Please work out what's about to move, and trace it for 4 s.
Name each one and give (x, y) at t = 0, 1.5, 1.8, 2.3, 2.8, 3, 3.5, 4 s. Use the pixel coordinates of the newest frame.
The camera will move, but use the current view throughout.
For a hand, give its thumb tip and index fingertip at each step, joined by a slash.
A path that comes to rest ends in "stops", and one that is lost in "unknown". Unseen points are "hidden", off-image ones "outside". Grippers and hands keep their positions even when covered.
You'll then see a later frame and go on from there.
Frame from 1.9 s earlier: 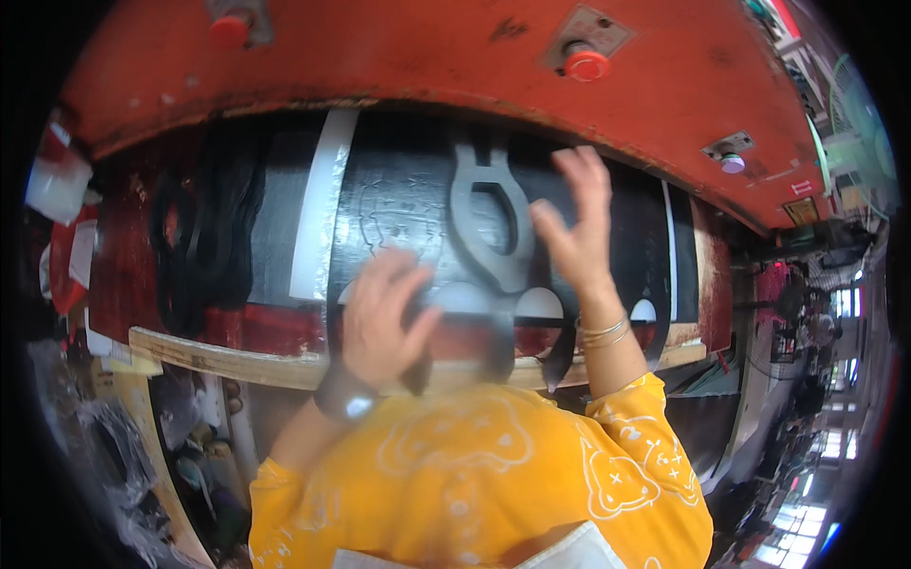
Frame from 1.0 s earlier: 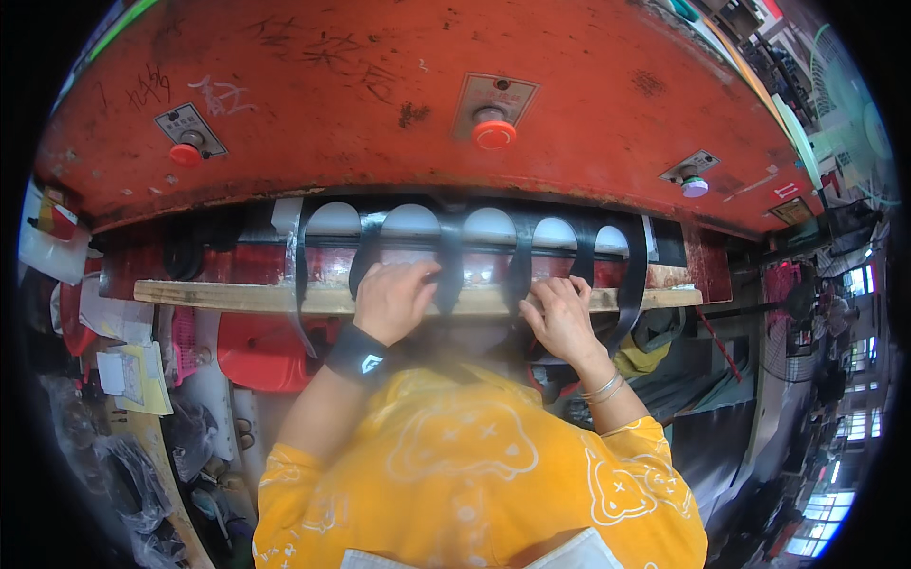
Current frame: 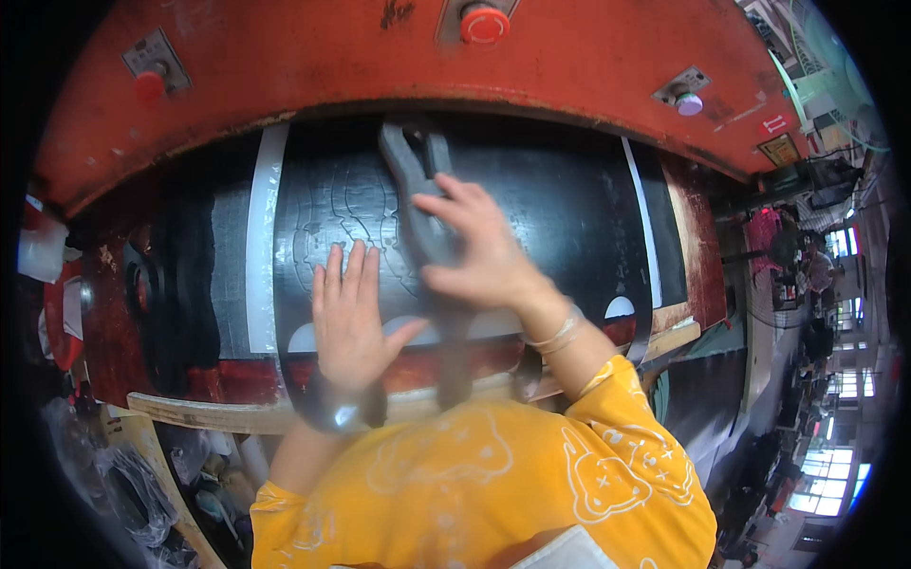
grey metal cutting die: (424, 196) hidden hidden (488, 154) (537, 201) (552, 203) (545, 158) hidden
red sliding table with wooden edge: (434, 404) (460, 216) (465, 216) (459, 296) (475, 394) (475, 394) (466, 341) (474, 231)
left hand: (415, 319)/(370, 247) (421, 197)/(412, 172) (420, 192)/(409, 169) (427, 288)/(414, 259) (444, 325)/(429, 263) (444, 325)/(428, 266) (446, 324)/(442, 313) (403, 205)/(397, 188)
right hand: (437, 271)/(425, 199) (573, 175)/(579, 156) (531, 229)/(536, 203) (550, 222)/(559, 190) (542, 269)/(541, 206) (540, 269)/(544, 216) (566, 157)/(606, 126) (667, 116)/(691, 119)

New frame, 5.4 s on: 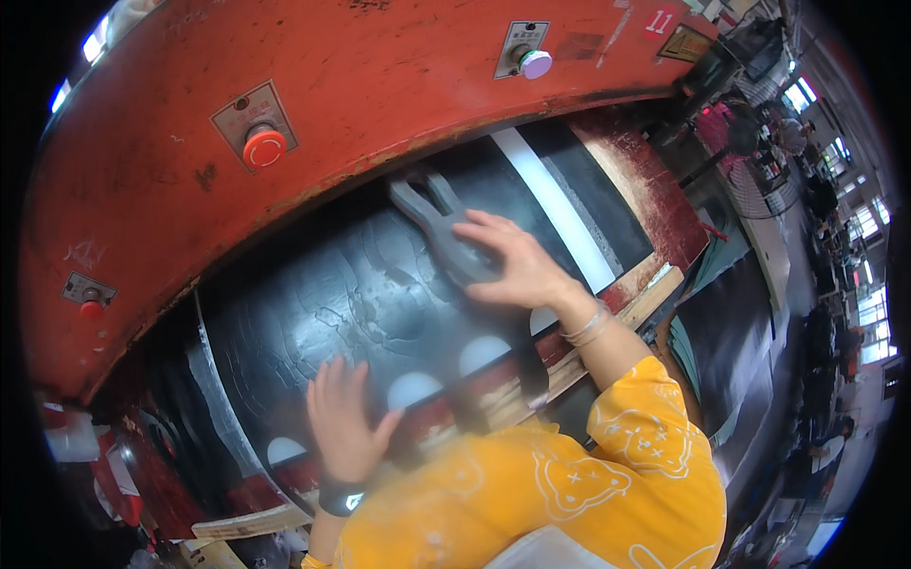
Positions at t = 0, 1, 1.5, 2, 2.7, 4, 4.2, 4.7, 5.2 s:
grey metal cutting die: (446, 228) (483, 167) hidden hidden (523, 217) (637, 250) stops
red sliding table with wooden edge: (477, 427) (418, 341) (401, 294) (397, 284) (457, 445) stops
large black sheet: (384, 299) (384, 299) (384, 299) (384, 299) (384, 299) (441, 296) (453, 289) (436, 302) (425, 294)
stack of black cut pieces: hidden hidden hidden hidden hidden (553, 301) (517, 296) (521, 375) (477, 341)
left hand: (396, 409)/(360, 365) (332, 351)/(324, 342) (310, 317)/(299, 295) (312, 320)/(302, 298) (388, 470)/(378, 444) (573, 359)/(596, 326) (537, 269)/(527, 280) (524, 414)/(556, 372) (479, 349)/(486, 319)
right hand: (476, 292)/(461, 229) (508, 60)/(558, 36) (524, 184)/(529, 177) (530, 220)/(533, 218) (543, 277)/(540, 230) (610, 362)/(595, 364) (610, 368)/(608, 367) (588, 404)/(581, 401) (588, 389)/(593, 383)

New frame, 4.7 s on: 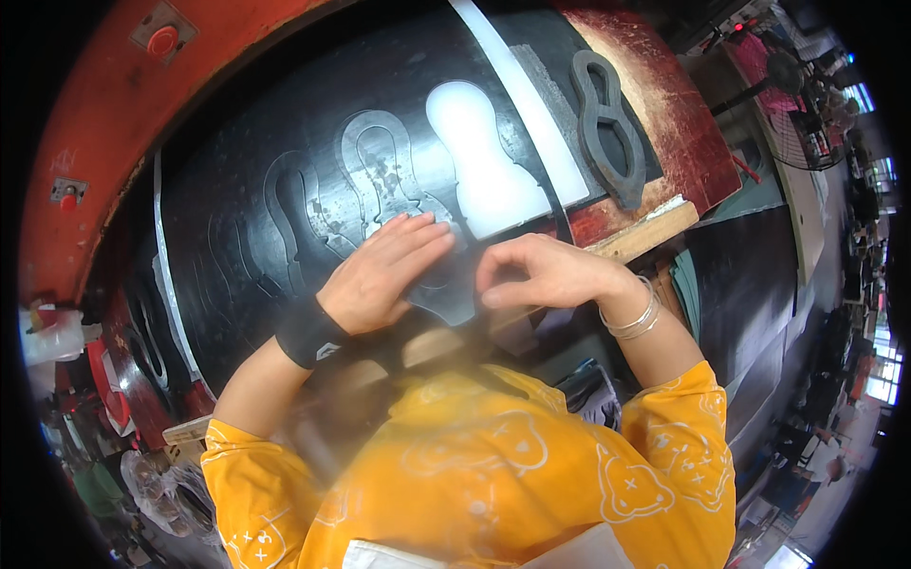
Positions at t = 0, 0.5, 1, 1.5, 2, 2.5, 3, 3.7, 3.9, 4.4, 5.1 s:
large black sheet: (342, 156) (342, 153) (333, 151) (321, 148) (318, 183) (331, 113) stops
stack of black cut pieces: (406, 235) (331, 178) (325, 279) (227, 277) (99, 272) (224, 328) (86, 268) (297, 223) (320, 227) (297, 190) (387, 287)
left hand: (413, 289)/(449, 236) (334, 188)/(342, 153) (348, 331)/(367, 279) (239, 325)/(235, 286) (116, 290)/(104, 263) (239, 371)/(237, 338) (72, 301)/(59, 263) (249, 251)/(245, 211) (268, 246)/(273, 226) (220, 258)/(209, 149) (350, 334)/(390, 289)
right hand: (488, 288)/(489, 287) (495, 270)/(509, 266) (379, 285)/(395, 305) (322, 344)/(338, 346) (299, 346)/(313, 340) (242, 347)/(262, 364) (216, 246)/(178, 171) (358, 222)/(342, 187) (373, 237)/(356, 202) (333, 204)/(330, 170) (378, 215)/(383, 224)

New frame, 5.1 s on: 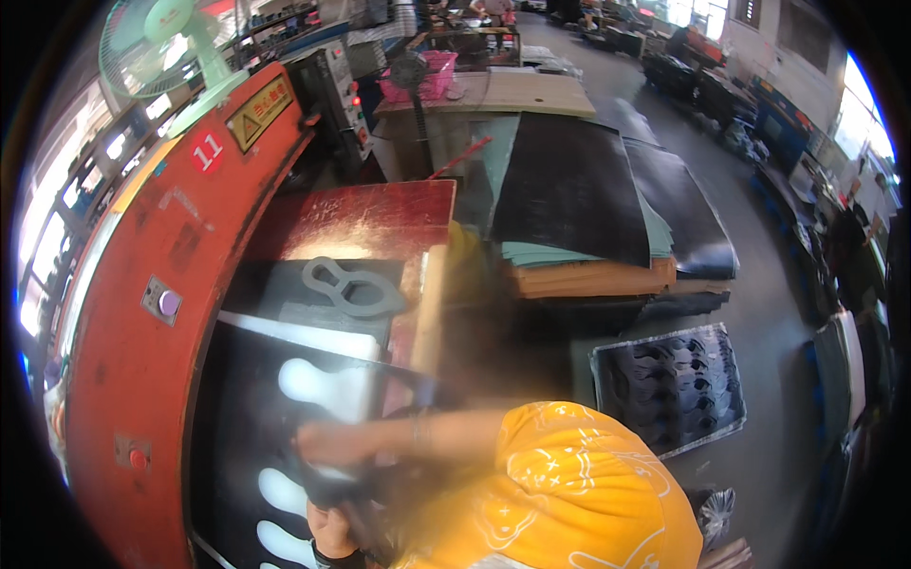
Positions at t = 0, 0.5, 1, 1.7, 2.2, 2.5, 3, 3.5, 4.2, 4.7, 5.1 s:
grey metal cutting die: (349, 287) (349, 287) (349, 287) (349, 287) (349, 287) (349, 287) (344, 284) (303, 364) (260, 469) (254, 513) (256, 545)
large black sheet: (256, 434) (256, 434) (256, 434) (256, 434) (256, 434) (278, 451) (281, 467) (253, 502) stops
stack of black cut pieces: (325, 477) (379, 387) (299, 433) outside hidden hidden hidden hidden hidden hidden hidden
left hand: (320, 505)/(329, 477) (353, 407)/(361, 395) (296, 468)/(305, 462) outside outside outside outside (316, 562)/(286, 565) (322, 550)/(290, 551) outside outside
right hand: (287, 453)/(300, 456) (418, 407)/(422, 396) (524, 354)/(533, 354) (302, 462)/(272, 437) (304, 392)/(283, 382) (318, 375)/(301, 351) (375, 320)/(357, 293) (345, 288)/(318, 270) (300, 498)/(259, 492) (293, 544)/(259, 536) outside/(264, 568)

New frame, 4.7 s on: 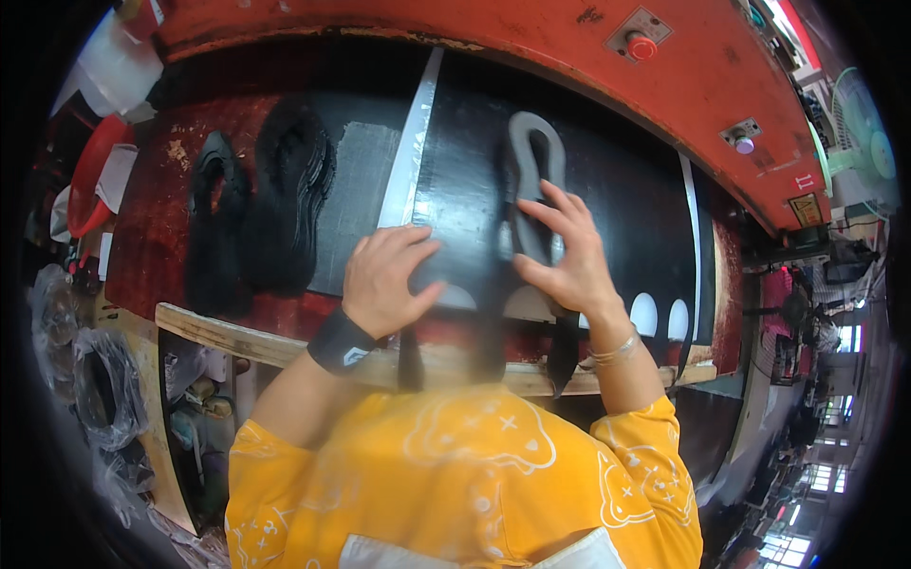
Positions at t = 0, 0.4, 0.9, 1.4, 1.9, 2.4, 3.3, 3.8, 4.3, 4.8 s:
grey metal cutting die: (537, 192) (467, 168) (464, 151) (462, 114) (486, 99) (482, 102) (474, 106) (541, 152) (557, 122) (557, 122)
red sliding table with wooden edge: (477, 373) (477, 373) (477, 373) (478, 282) (522, 212) (529, 180) (525, 276) (525, 276) (511, 311) (557, 238)
left hand: (435, 283)/(435, 244) (431, 275)/(427, 239) (428, 259)/(424, 223) (433, 177)/(430, 148) (498, 204)/(494, 180) (497, 160)/(494, 145) (488, 196)/(453, 153) (474, 266)/(436, 189) (484, 269)/(485, 235) (493, 231)/(489, 214)
right hand: (523, 261)/(524, 206) (442, 231)/(444, 183) (440, 223)/(441, 177) (458, 146)/(468, 107) (747, 130)/(766, 150) (595, 205)/(601, 187) (490, 171)/(506, 108) (519, 228)/(522, 167) (602, 166)/(623, 139) (739, 133)/(758, 155)

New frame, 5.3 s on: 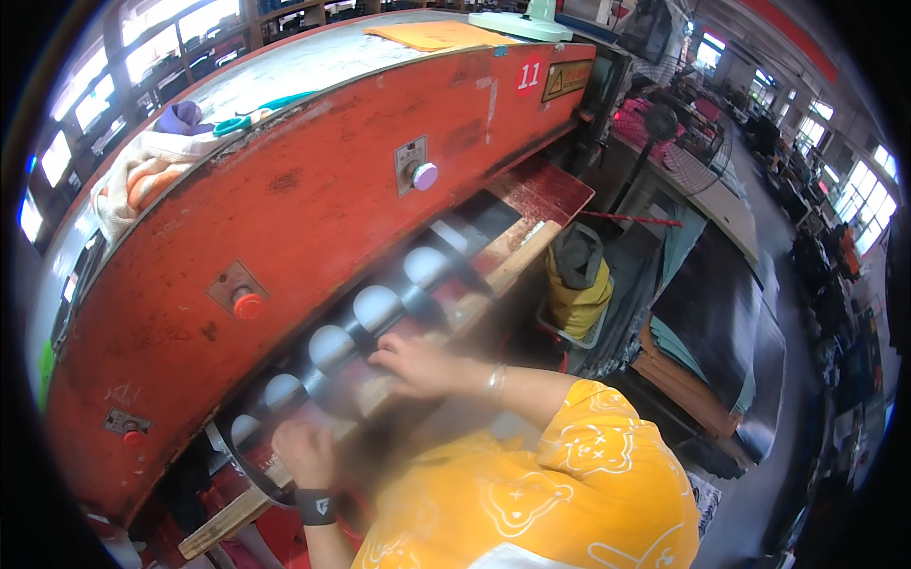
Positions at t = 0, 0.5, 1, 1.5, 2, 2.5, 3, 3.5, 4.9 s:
grey metal cutting die: (280, 381) (280, 381) (296, 397) (338, 364) (322, 332) stops
red sliding table with wooden edge: (391, 384) (378, 424) (428, 511) (428, 511) (392, 446) (353, 384) (360, 378) (404, 437) (414, 417)
left hand: (327, 431)/(315, 432) (351, 443)/(343, 447) (366, 468)/(308, 444) (367, 476)/(315, 455) (376, 446)/(359, 437) (322, 397)/(309, 386) (318, 395)/(306, 386) (370, 443)/(353, 433) (395, 426)/(386, 418)
right hand: (395, 390)/(374, 359) (410, 378)/(394, 356) (341, 438)/(305, 399) (384, 409)/(349, 380) (360, 243)/(374, 208) (412, 199)/(433, 174) (410, 346)/(401, 327) (393, 350)/(383, 319) (397, 154)/(431, 122)

